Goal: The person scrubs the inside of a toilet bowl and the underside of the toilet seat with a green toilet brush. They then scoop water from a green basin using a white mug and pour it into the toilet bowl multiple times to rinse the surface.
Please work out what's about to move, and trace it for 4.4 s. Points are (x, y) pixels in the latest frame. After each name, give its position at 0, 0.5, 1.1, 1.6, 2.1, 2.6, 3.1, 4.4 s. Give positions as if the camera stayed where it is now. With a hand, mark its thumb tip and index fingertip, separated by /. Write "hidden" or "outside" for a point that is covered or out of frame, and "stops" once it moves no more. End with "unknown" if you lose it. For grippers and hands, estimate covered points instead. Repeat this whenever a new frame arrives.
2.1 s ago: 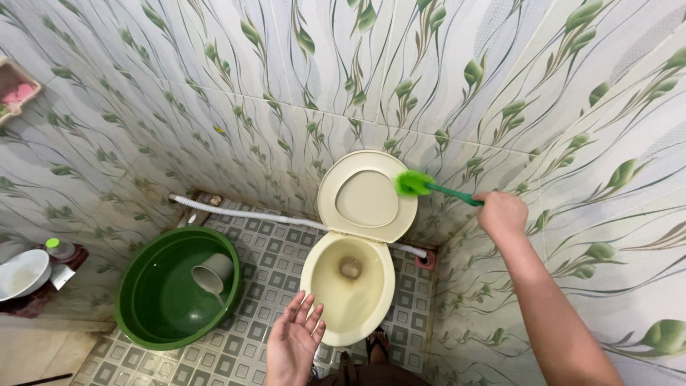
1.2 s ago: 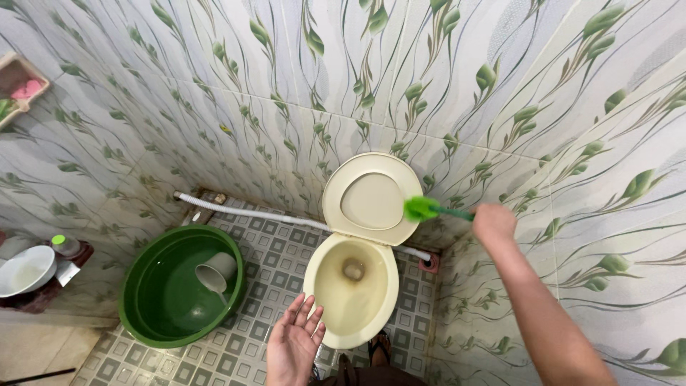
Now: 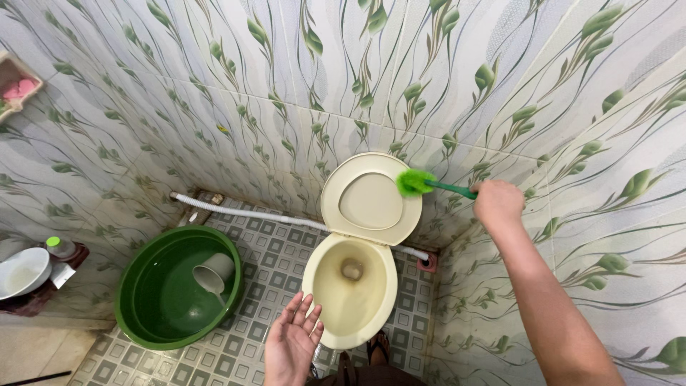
green toilet brush: (432, 183) (423, 232) (430, 191) (422, 229) (430, 194) (417, 239) (430, 191) (434, 209)
right hand: (484, 201)/(472, 192) (455, 232)/(455, 233) (471, 194)/(465, 195) (456, 229)/(455, 229) (472, 204)/(464, 203) (445, 241)/(442, 241) (476, 198)/(470, 198) (470, 207)/(470, 208)

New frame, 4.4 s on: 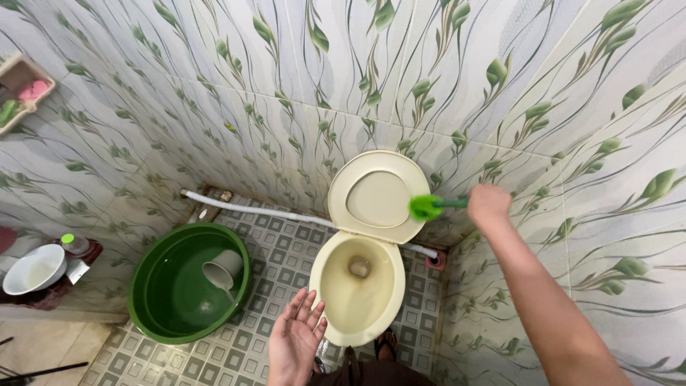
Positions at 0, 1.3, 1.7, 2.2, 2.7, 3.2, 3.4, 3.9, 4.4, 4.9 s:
green toilet brush: (441, 205) (357, 306) (258, 338) outside outside outside (123, 382) (122, 360) (120, 361) (169, 342)
grey-white plastic water mug: (222, 270) (222, 270) (222, 270) (222, 270) (222, 270) (209, 266) (193, 284) (191, 308) (177, 309) (253, 294)
left hand: (288, 307)/(305, 290) (349, 355)/(351, 340) (286, 374)/(282, 365) outside outside outside outside (165, 385)/(150, 380) outside/(144, 380) (185, 382)/(182, 366)
right hand: (478, 202)/(477, 203) (379, 361)/(383, 357) (291, 384)/(301, 375) (231, 350)/(238, 346) (202, 290)/(211, 296) (218, 275)/(223, 277) (203, 288)/(207, 289) (201, 315)/(213, 303) (195, 316)/(202, 314) (269, 322)/(271, 320)

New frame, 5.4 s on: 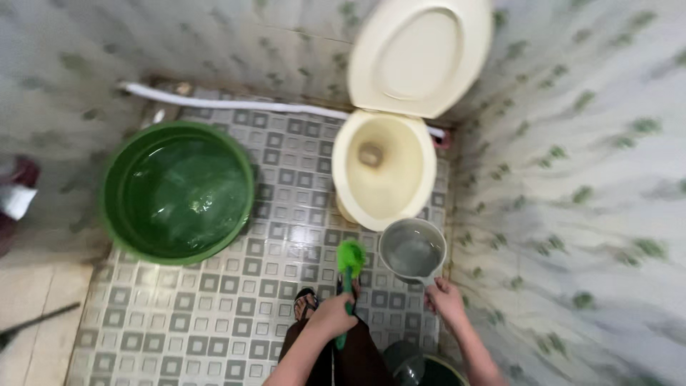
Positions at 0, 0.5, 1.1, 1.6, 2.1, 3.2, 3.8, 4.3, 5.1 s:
green toilet brush: (347, 281) (420, 245) (418, 237) (412, 236) (415, 230) (415, 236) (418, 234) (405, 278) outside
grey-white plastic water mug: (413, 250) (455, 264) (452, 248) (454, 244) (455, 241) (475, 224) (433, 278) (395, 317) outside
left hand: (354, 318)/(352, 302) (402, 285)/(410, 271) (405, 262)/(405, 258) (396, 259)/(397, 257) (397, 258)/(399, 254) (409, 265)/(407, 250) (396, 263)/(403, 252) (361, 305)/(377, 289) outside
right hand: (427, 288)/(426, 290) (456, 292)/(456, 291) (452, 272)/(454, 269) (451, 266)/(456, 264) (450, 266)/(455, 265) (462, 265)/(469, 259) (410, 301)/(419, 298) (366, 336)/(380, 339) outside

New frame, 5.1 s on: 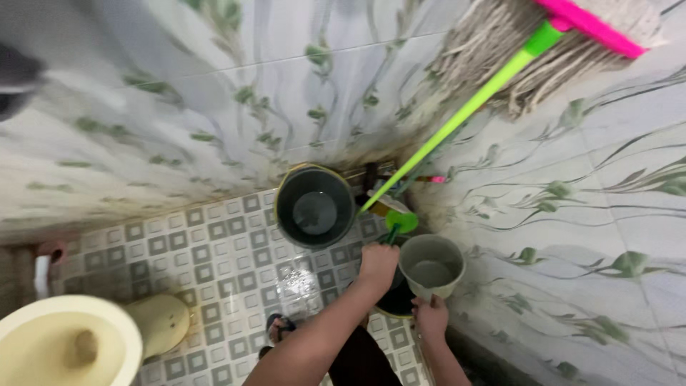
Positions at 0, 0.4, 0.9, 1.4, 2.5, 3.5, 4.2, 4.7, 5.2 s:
green toilet brush: (394, 232) (387, 197) (360, 203) (360, 203) (360, 203) (360, 203) (435, 211) (414, 286) (414, 286)
grey-white plastic water mug: (432, 266) (428, 233) (410, 245) (384, 294) (294, 293) (305, 254) (349, 233) (352, 240) (340, 259)
left hand: (386, 260)/(389, 259) (401, 211)/(401, 209) (376, 233)/(374, 223) (308, 325)/(314, 322) (327, 304)/(328, 301) (333, 265)/(333, 263) (375, 260)/(374, 256) (379, 268)/(379, 265) (358, 284)/(365, 281)
right hand: (416, 299)/(432, 293) (419, 263)/(431, 259) (408, 274)/(419, 269) (388, 331)/(400, 316) (425, 242)/(419, 241) (414, 214)/(410, 215) (437, 215)/(437, 211) (446, 205)/(444, 202) (400, 271)/(398, 269)

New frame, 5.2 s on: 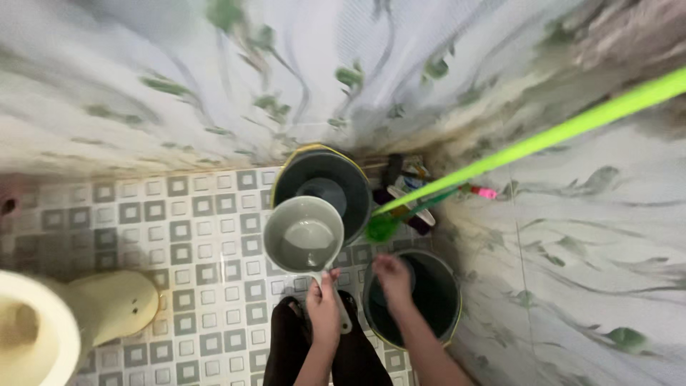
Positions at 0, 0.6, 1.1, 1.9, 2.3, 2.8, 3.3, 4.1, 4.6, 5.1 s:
grey-white plastic water mug: (304, 236) (192, 341) outside outside outside outside outside outside outside outside
left hand: (324, 274)/(335, 271) (223, 377)/(239, 364) outside outside outside outside outside outside outside outside
right hand: (383, 261)/(381, 257) (239, 374)/(245, 382) outside outside outside outside outside outside outside outside

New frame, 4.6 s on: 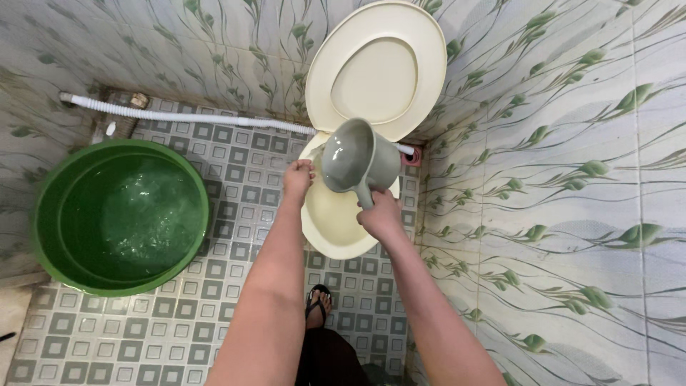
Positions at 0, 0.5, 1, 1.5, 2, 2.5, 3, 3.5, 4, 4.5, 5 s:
grey-white plastic water mug: (359, 159) (376, 225) (384, 230) (342, 231) (340, 229) (343, 225) (355, 223) (352, 202) (167, 217) (185, 223) (197, 242)
left hand: (307, 165)/(311, 163) (324, 205)/(324, 212) (392, 271)/(395, 274) (352, 287)/(343, 279) (344, 292)/(336, 285) (344, 291)/(336, 282) (337, 293)/(333, 264) (335, 271)/(328, 241) (192, 252)/(195, 249) (143, 338)/(143, 333) (168, 296)/(175, 289)
right hand: (362, 218)/(362, 205) (400, 290)/(397, 272) (394, 284)/(392, 277) (381, 225)/(374, 228) (370, 214)/(358, 211) (366, 218)/(356, 216) (363, 210)/(353, 207) (363, 216)/(352, 222) (204, 256)/(208, 257) (205, 242)/(206, 243) (237, 264)/(243, 252)

